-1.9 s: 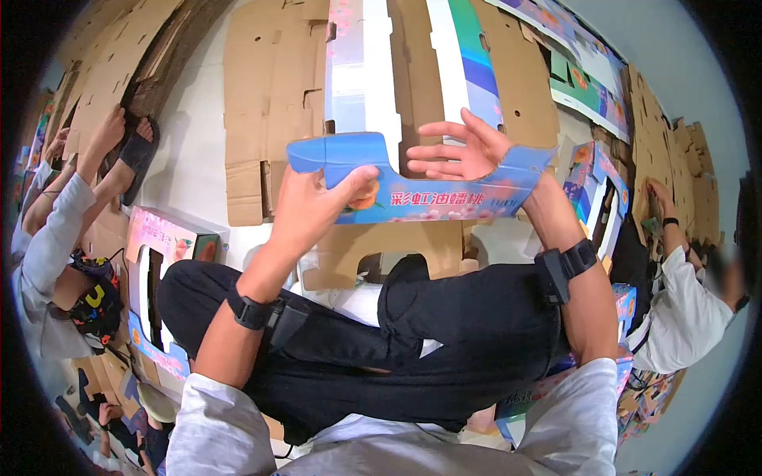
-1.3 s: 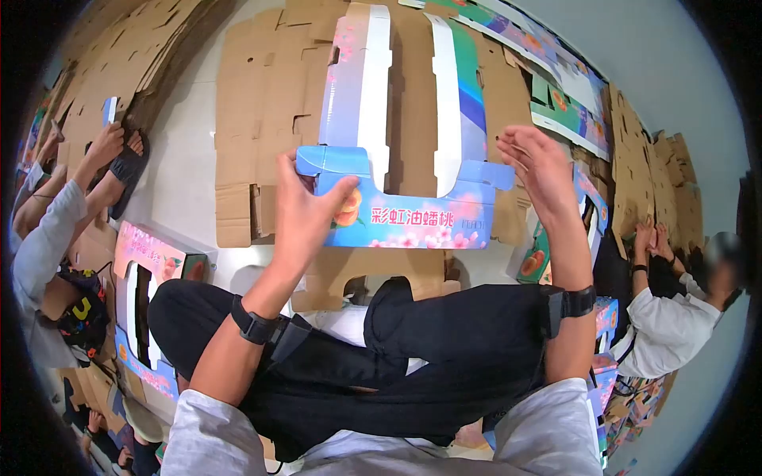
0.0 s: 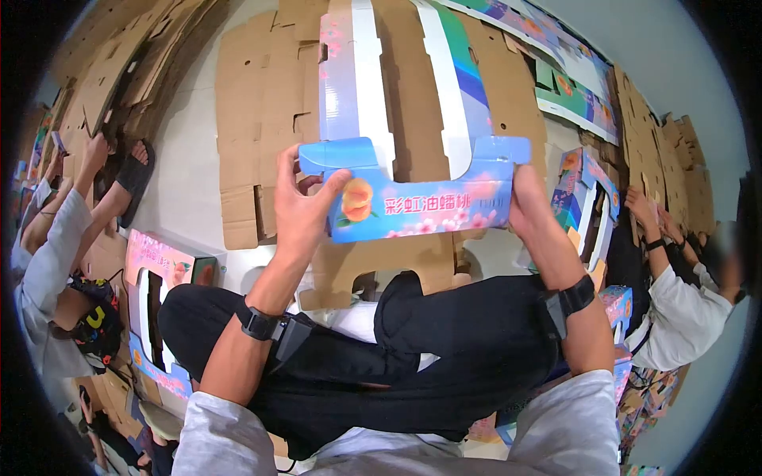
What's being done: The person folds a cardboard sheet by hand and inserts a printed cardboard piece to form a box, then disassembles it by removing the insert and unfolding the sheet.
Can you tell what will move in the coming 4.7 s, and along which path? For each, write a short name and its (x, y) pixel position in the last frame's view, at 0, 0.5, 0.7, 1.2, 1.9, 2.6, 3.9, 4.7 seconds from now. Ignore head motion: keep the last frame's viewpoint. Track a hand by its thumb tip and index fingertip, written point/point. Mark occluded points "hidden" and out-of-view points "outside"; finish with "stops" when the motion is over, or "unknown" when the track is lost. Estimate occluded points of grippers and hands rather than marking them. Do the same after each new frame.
colorful printed peach box: (412, 131) (404, 132) (405, 134) (405, 133) (403, 133) (402, 131) (371, 161) (367, 173)
left hand: (346, 170)/(314, 146) (290, 158)/(311, 142) (308, 151)/(312, 135) (325, 153)/(317, 129) (316, 159)/(312, 149) (325, 159)/(321, 140) (308, 168)/(284, 116) (241, 179)/(264, 121)
right hand: (509, 146)/(487, 148) (493, 138)/(489, 133) (500, 138)/(494, 129) (501, 143)/(490, 131) (493, 147)/(482, 145) (486, 151)/(479, 150) (383, 239)/(391, 224) (524, 144)/(511, 136)

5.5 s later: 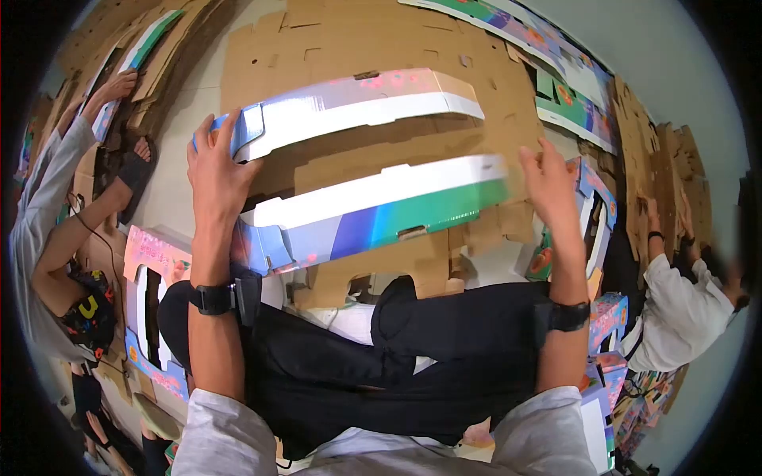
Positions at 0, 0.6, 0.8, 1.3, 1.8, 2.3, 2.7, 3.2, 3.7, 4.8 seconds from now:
colorful printed peach box: (357, 178) (357, 177) (358, 176) (352, 176) (349, 172) (332, 157) (333, 155) (336, 155) (331, 140) (357, 111)
left hand: (249, 160)/(235, 111) (252, 147)/(252, 98) (263, 146)/(262, 99) (259, 148)/(261, 101) (252, 150)/(252, 103) (229, 155)/(220, 116) (231, 156)/(223, 114) (225, 143)/(219, 115) (336, 227)/(330, 137) (350, 157)/(299, 145)
right hand: (524, 149)/(524, 145) (438, 204)/(472, 216) (429, 174)/(438, 192) (477, 146)/(491, 131) (456, 156)/(448, 158) (481, 193)/(491, 197) (477, 164)/(484, 153) (462, 171)/(481, 161) (467, 156)/(478, 148) (401, 225)/(392, 201)

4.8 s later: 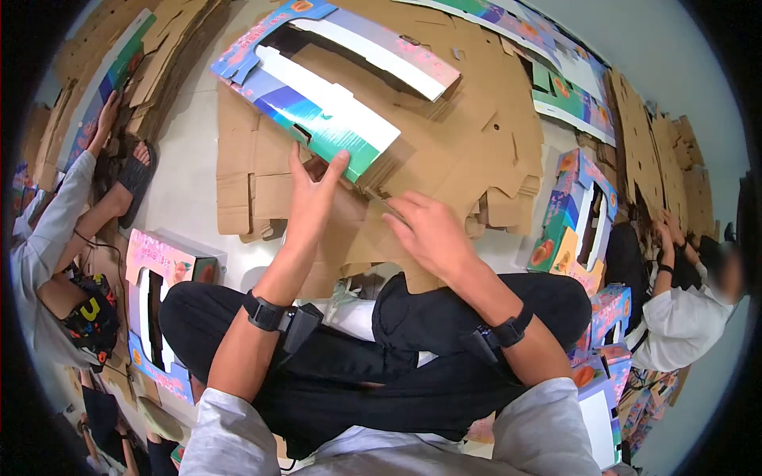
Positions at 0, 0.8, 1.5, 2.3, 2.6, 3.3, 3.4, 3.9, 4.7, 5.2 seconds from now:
colorful printed peach box: (351, 107) (352, 122) (394, 120) (386, 127) (383, 131) (388, 101) (388, 101) (375, 101) (340, 118) (349, 130)
left hand: (345, 153)/(296, 144) (313, 148)/(275, 138) (250, 121)/(270, 101) (288, 146)/(300, 138) (275, 145)/(274, 104) (308, 162)/(280, 111) (315, 168)/(275, 113) (321, 157)/(286, 142) (306, 149)/(246, 120) (281, 145)/(241, 96)
right hand: (398, 220)/(388, 196) (479, 152)/(492, 132) (521, 139)/(531, 124) (477, 173)/(466, 144) (486, 160)/(474, 122) (480, 155)/(497, 109) (481, 155)/(502, 116) (475, 145)/(472, 134) (377, 201)/(401, 160) (452, 168)/(446, 161)

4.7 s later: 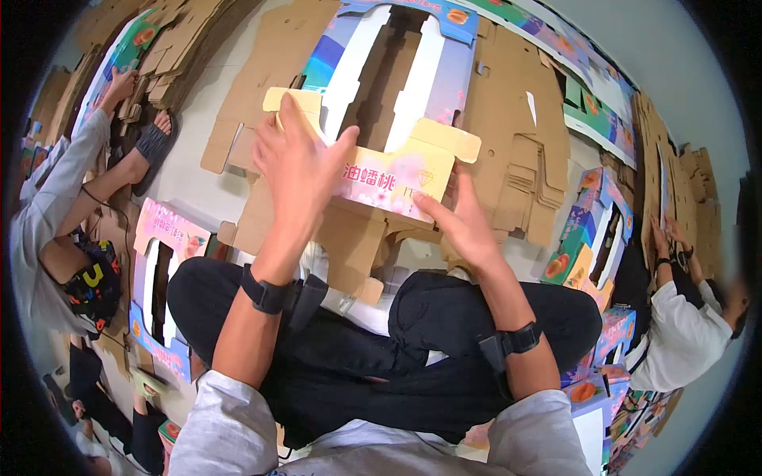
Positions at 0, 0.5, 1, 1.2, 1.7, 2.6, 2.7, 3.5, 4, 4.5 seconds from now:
colorful printed peach box: (383, 107) (389, 121) (412, 200) (404, 207) (414, 209) (416, 208) (415, 209) (417, 215) (426, 169) (424, 177)
left hand: (344, 134)/(284, 96) (317, 127)/(281, 72) (321, 162)/(349, 95) (348, 139)/(344, 87) (381, 135)/(376, 110) (401, 138)/(379, 112) (400, 144)/(376, 116) (375, 173)/(387, 146) (375, 268)/(387, 237) (380, 257)/(391, 232)
right hand: (413, 195)/(438, 157) (494, 172)/(488, 164) (521, 143)/(534, 129) (509, 145)/(525, 129) (496, 149)/(516, 131) (492, 150)/(516, 131) (491, 149)/(515, 131) (489, 200)/(516, 136) (535, 166)/(567, 125) (521, 173)/(552, 131)

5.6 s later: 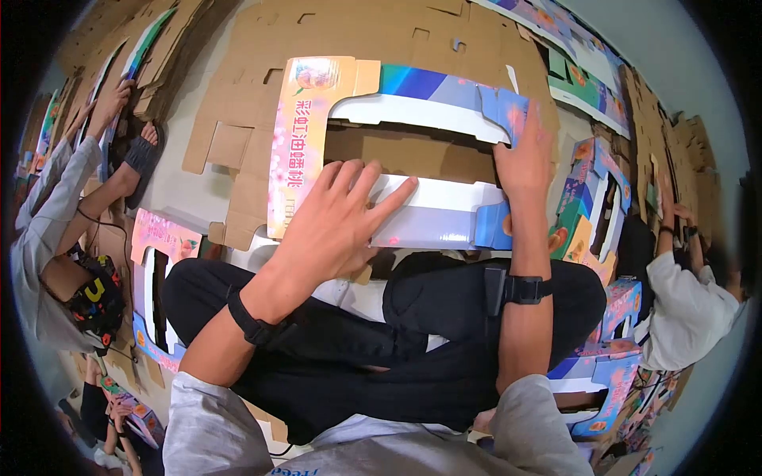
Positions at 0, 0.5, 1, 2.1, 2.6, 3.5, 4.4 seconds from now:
colorful printed peach box: (405, 155) (401, 154) (405, 134) (393, 165) (384, 188) (371, 195) (380, 165)
left hand: (374, 241)/(414, 180) (378, 240)/(405, 164) (377, 225)/(406, 151) (357, 189)/(358, 177) (328, 162)/(318, 83) (321, 174)/(326, 102) (307, 167)/(311, 103)
right hand: (502, 143)/(533, 102) (487, 141)/(506, 103) (434, 142)/(445, 148) (365, 186)/(390, 188) (333, 236)/(358, 234) (359, 284)/(315, 243) (368, 256)/(331, 201)

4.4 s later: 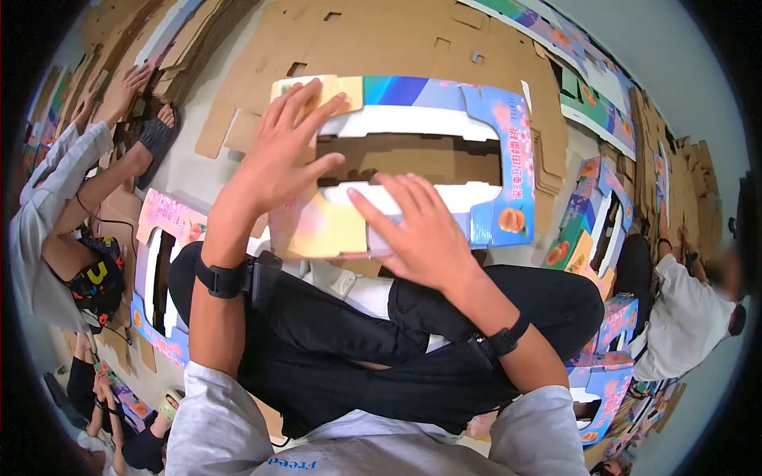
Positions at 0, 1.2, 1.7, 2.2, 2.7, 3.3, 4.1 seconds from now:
colorful printed peach box: (402, 164) (638, 420) hidden hidden hidden hidden hidden
flat brown die-cut cardboard sheet: (381, 57) (381, 57) (428, 126) (394, 94) (399, 83) (406, 93) (386, 80)
left hand: (331, 159)/(341, 99) (311, 181)/(312, 153) (317, 190)/(322, 144) (297, 179)/(282, 141) (302, 158)/(291, 140) (340, 154)/(353, 148) (304, 168)/(293, 135)

